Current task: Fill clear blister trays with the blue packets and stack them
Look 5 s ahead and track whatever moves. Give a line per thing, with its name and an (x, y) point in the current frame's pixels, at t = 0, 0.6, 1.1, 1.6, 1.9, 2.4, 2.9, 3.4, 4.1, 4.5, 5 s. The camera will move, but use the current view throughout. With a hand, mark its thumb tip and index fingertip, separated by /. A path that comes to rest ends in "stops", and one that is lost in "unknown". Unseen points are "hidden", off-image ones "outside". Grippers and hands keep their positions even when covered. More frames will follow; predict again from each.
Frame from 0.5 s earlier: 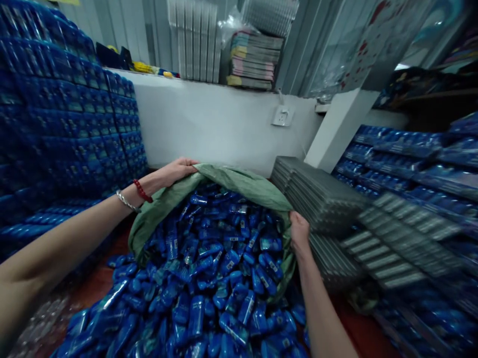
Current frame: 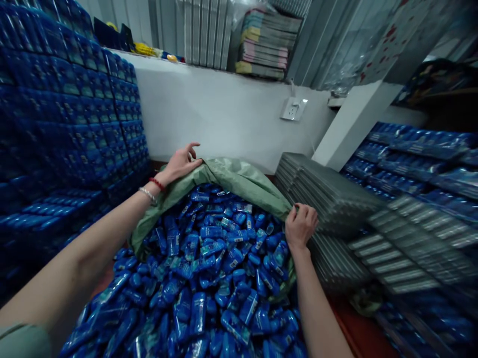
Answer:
green woven sack: (224, 176) (220, 175) (226, 178) (223, 179) (213, 183) (208, 187) stops
pile of blue packets: (209, 283) (209, 283) (209, 283) (209, 283) (209, 283) (209, 283) (209, 283) (199, 328) outside stops
left hand: (201, 162)/(202, 151) (161, 175)/(174, 169) (168, 184)/(168, 172) (153, 183)/(156, 189) (133, 202)/(134, 197) outside outside outside outside outside outside
right hand: (294, 207)/(293, 206) (274, 189)/(268, 187) (268, 182)/(266, 188) (268, 186)/(270, 191) (285, 198)/(287, 194) outside outside outside outside outside outside

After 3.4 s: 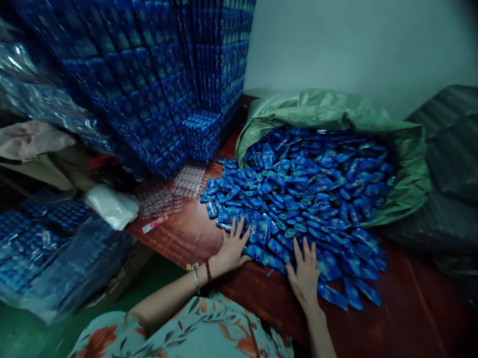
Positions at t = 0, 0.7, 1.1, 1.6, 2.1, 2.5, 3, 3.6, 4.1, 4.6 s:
pile of blue packets: (302, 204) (290, 198) stops
clear blister tray: (168, 195) (169, 193) (174, 190) (223, 268) (233, 273) (230, 266) (224, 263) (234, 273) stops
clear blister tray: hidden hidden hidden (221, 270) (231, 275) (227, 264) (219, 259) (163, 193) (171, 192) (171, 192)
left hand: (251, 258)/(252, 225) (182, 182)/(173, 176) (175, 180)/(178, 177) (212, 242)/(212, 249) (227, 242)/(227, 247) (216, 243)/(218, 235) (202, 234)/(203, 230) (153, 195)/(138, 189) (239, 235)/(243, 231) (239, 229)/(239, 223)
right hand: (289, 258)/(295, 238) (273, 252)/(268, 239) (239, 263)/(233, 248) (269, 248)/(262, 240) (265, 255)/(259, 248) (251, 256)/(246, 263) (249, 261)/(244, 254) (253, 265)/(248, 261) (249, 252)/(245, 240) (251, 249)/(251, 243)

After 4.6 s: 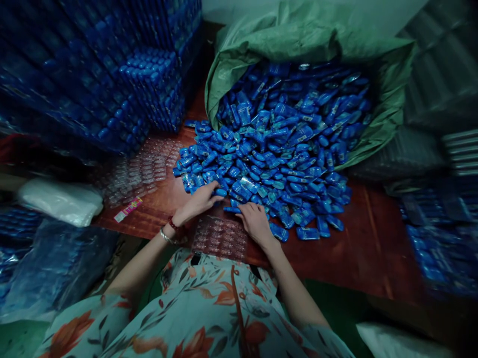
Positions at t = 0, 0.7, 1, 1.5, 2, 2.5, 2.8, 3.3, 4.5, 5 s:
blue packet: (220, 192) (208, 213) (214, 221) (216, 221) (210, 224) (209, 222) (213, 219) (215, 222) hidden hidden
blue packet: (232, 210) (233, 224) (231, 226) (235, 223) (231, 227) (232, 224) (233, 224) (231, 223) (230, 216) (233, 218)
left hand: (222, 197)/(221, 191) (210, 217)/(209, 208) (209, 225)/(215, 216) (211, 224)/(218, 218) (210, 228)/(208, 221) (207, 220)/(206, 214) (210, 226)/(211, 210) (207, 227)/(209, 221) (217, 220)/(222, 218) (217, 220)/(225, 211)
right hand: (237, 213)/(236, 207) (246, 230)/(231, 221) (246, 232)/(231, 224) (243, 226)/(234, 221) (243, 243)/(230, 235) (241, 229)/(231, 224) (242, 229)/(232, 223) (242, 229)/(232, 223) (234, 224)/(226, 213) (237, 224)/(234, 213)

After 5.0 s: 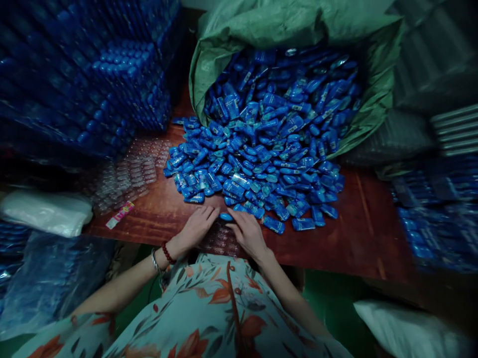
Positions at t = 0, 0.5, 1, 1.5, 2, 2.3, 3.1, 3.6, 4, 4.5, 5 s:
clear blister tray: (220, 237) (212, 230) (212, 230) (217, 231) (218, 231) stops
blue packet: (196, 199) (187, 196) (180, 203) (213, 220) (215, 222) (217, 221) (216, 218) stops
blue packet: hidden (239, 212) (255, 222) (225, 225) (227, 221) (229, 221) stops
blue packet: hidden hidden hidden hidden hidden hidden hidden hidden (198, 190) (200, 196) (208, 227)
blue packet: hidden hidden hidden (273, 224) (273, 224) (273, 224) (273, 224) (273, 224) (266, 225) (245, 234) (226, 230)
left hand: (212, 219)/(220, 210) (193, 203)/(193, 192) (185, 208)/(186, 206) (206, 222)/(216, 215) (207, 222)/(216, 216) (211, 222)/(219, 219) (216, 224)/(222, 206) (212, 223)/(215, 203) (210, 194)/(203, 184) (198, 198)/(200, 191) (199, 235)/(210, 225)
right hand: (232, 222)/(228, 211) (242, 216)/(237, 202) (254, 226)/(253, 218) (232, 229)/(225, 226) (235, 229)/(228, 220) (237, 231)/(230, 221) (226, 228)/(225, 214) (241, 225)/(242, 208) (265, 226)/(272, 220) (252, 237)/(246, 230) (239, 236)/(228, 226)

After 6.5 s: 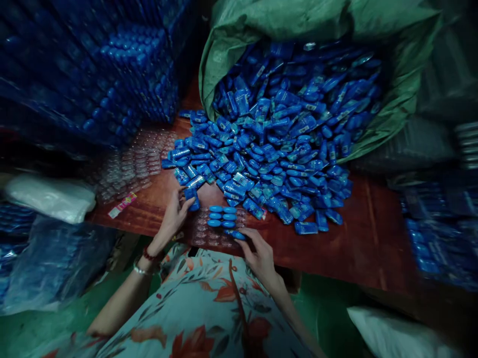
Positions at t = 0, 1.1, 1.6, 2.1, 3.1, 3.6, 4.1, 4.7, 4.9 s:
clear blister tray: (219, 229) (223, 226) (224, 223) (226, 222) (220, 224) (220, 223) (219, 225) (220, 221) (217, 221)
blue packet: (192, 199) (212, 231) (214, 224) (216, 225) (213, 227) (214, 226) (211, 228) (212, 219) (212, 219)
blue packet: (235, 235) (225, 233) (227, 230) stops
left hand: (194, 198)/(189, 187) (218, 235)/(221, 227) (221, 224)/(212, 218) (216, 220)/(216, 221) (198, 230)/(212, 228) (202, 229)/(209, 230) (195, 234)/(206, 229) (205, 214)/(201, 209) (198, 190)/(194, 184)
right hand: (242, 241)/(239, 232) (230, 237)/(224, 227) (234, 233)/(223, 223) (245, 233)/(250, 215) (233, 230)/(231, 213) (234, 229)/(231, 213) (234, 230)/(230, 214) (250, 209)/(244, 201) (233, 193)/(232, 184)

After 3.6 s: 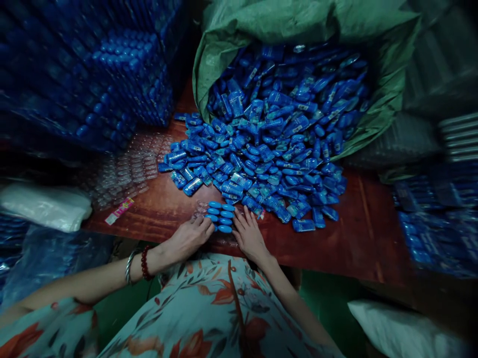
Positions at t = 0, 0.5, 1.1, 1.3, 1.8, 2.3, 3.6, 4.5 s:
blue packet: (193, 186) (193, 186) (193, 186) (192, 185) (181, 205) (202, 229) stops
blue packet: hidden hidden hidden (245, 190) (257, 225) (224, 240) (217, 236) (217, 236)
blue packet: hidden hidden hidden hidden hidden hidden (235, 194) (177, 243)
blue packet: hidden hidden hidden hidden hidden hidden (248, 210) (224, 245)
left hand: (201, 232)/(209, 232) (195, 237)/(205, 231) (204, 216)/(200, 212) (196, 192)/(191, 187) (179, 210)/(181, 204) (194, 235)/(208, 224) (229, 200)/(231, 200) (175, 238)/(176, 236)
right hand: (233, 230)/(230, 214) (233, 231)/(229, 215) (248, 209)/(242, 201) (231, 194)/(230, 185) (255, 228)/(255, 220) (231, 244)/(224, 237) (255, 220)/(250, 215) (231, 252)/(228, 243)

